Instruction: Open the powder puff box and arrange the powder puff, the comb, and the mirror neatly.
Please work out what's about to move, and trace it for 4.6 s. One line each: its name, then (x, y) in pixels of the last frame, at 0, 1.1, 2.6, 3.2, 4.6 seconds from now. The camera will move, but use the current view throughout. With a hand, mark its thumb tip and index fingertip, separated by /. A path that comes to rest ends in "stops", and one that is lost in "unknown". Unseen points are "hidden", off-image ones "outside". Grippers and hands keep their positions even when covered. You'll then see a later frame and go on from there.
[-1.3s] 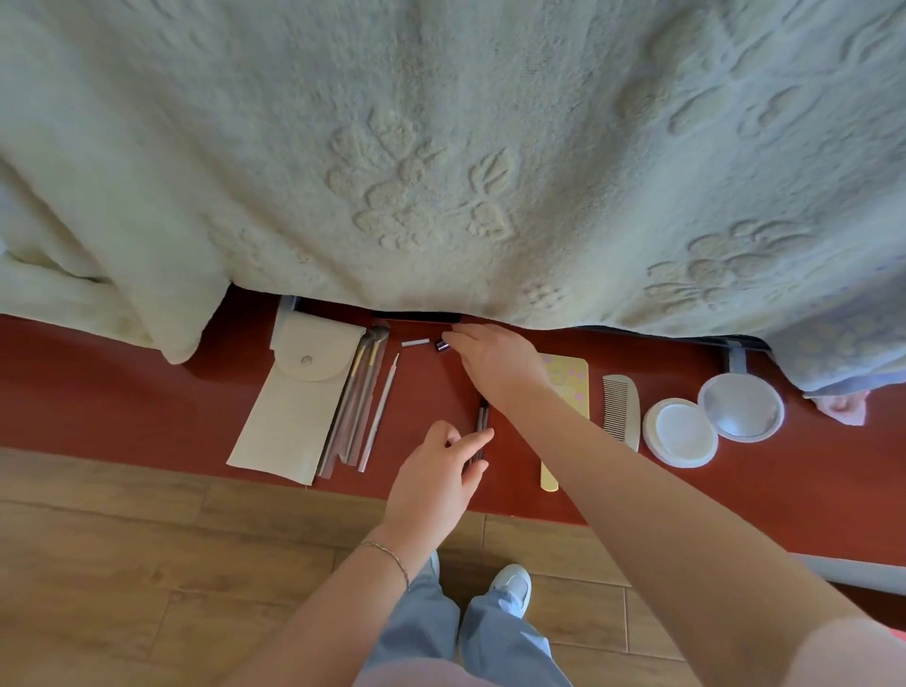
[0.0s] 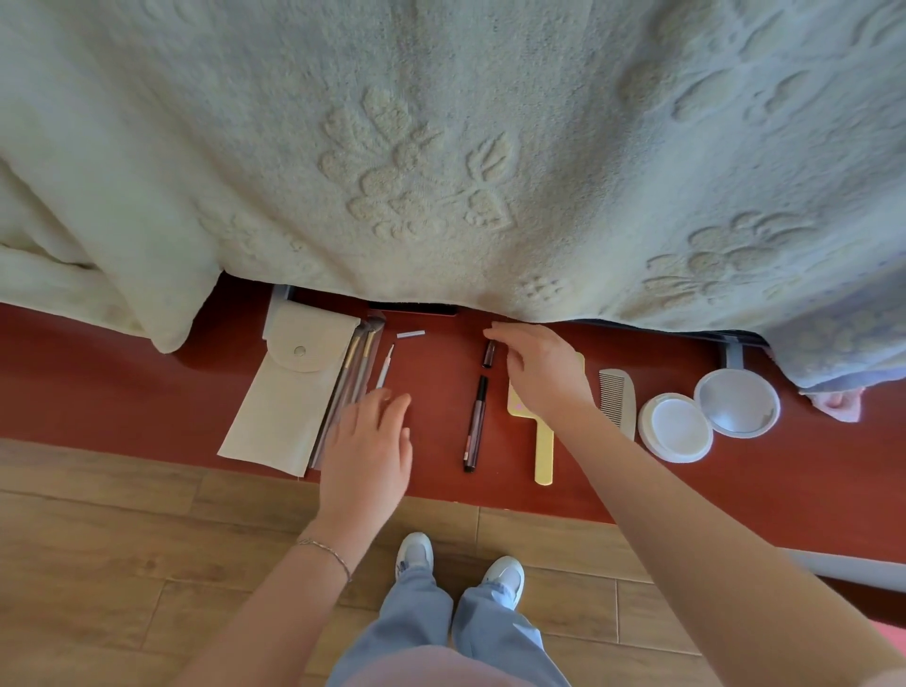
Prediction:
thin white makeup pencil: (382, 377) (432, 413) (448, 392) stops
small silver pencil cap: (411, 334) (449, 353) stops
slim makeup brush in clear sleeve: (340, 388) (340, 388) (345, 380) (363, 377) (370, 390)
wider makeup brush in clear sleeve: (360, 380) (360, 380) (360, 376) (395, 381) (403, 391)
left hand: (403, 434)/(400, 402) (433, 464)/(439, 434) (358, 465)/(345, 417) (383, 461)/(370, 414) (398, 483)/(397, 432)
right hand: (518, 345)/(490, 327) (474, 350)/(454, 353) (363, 418)/(348, 378) (392, 419)/(381, 387) (430, 430)/(452, 393)

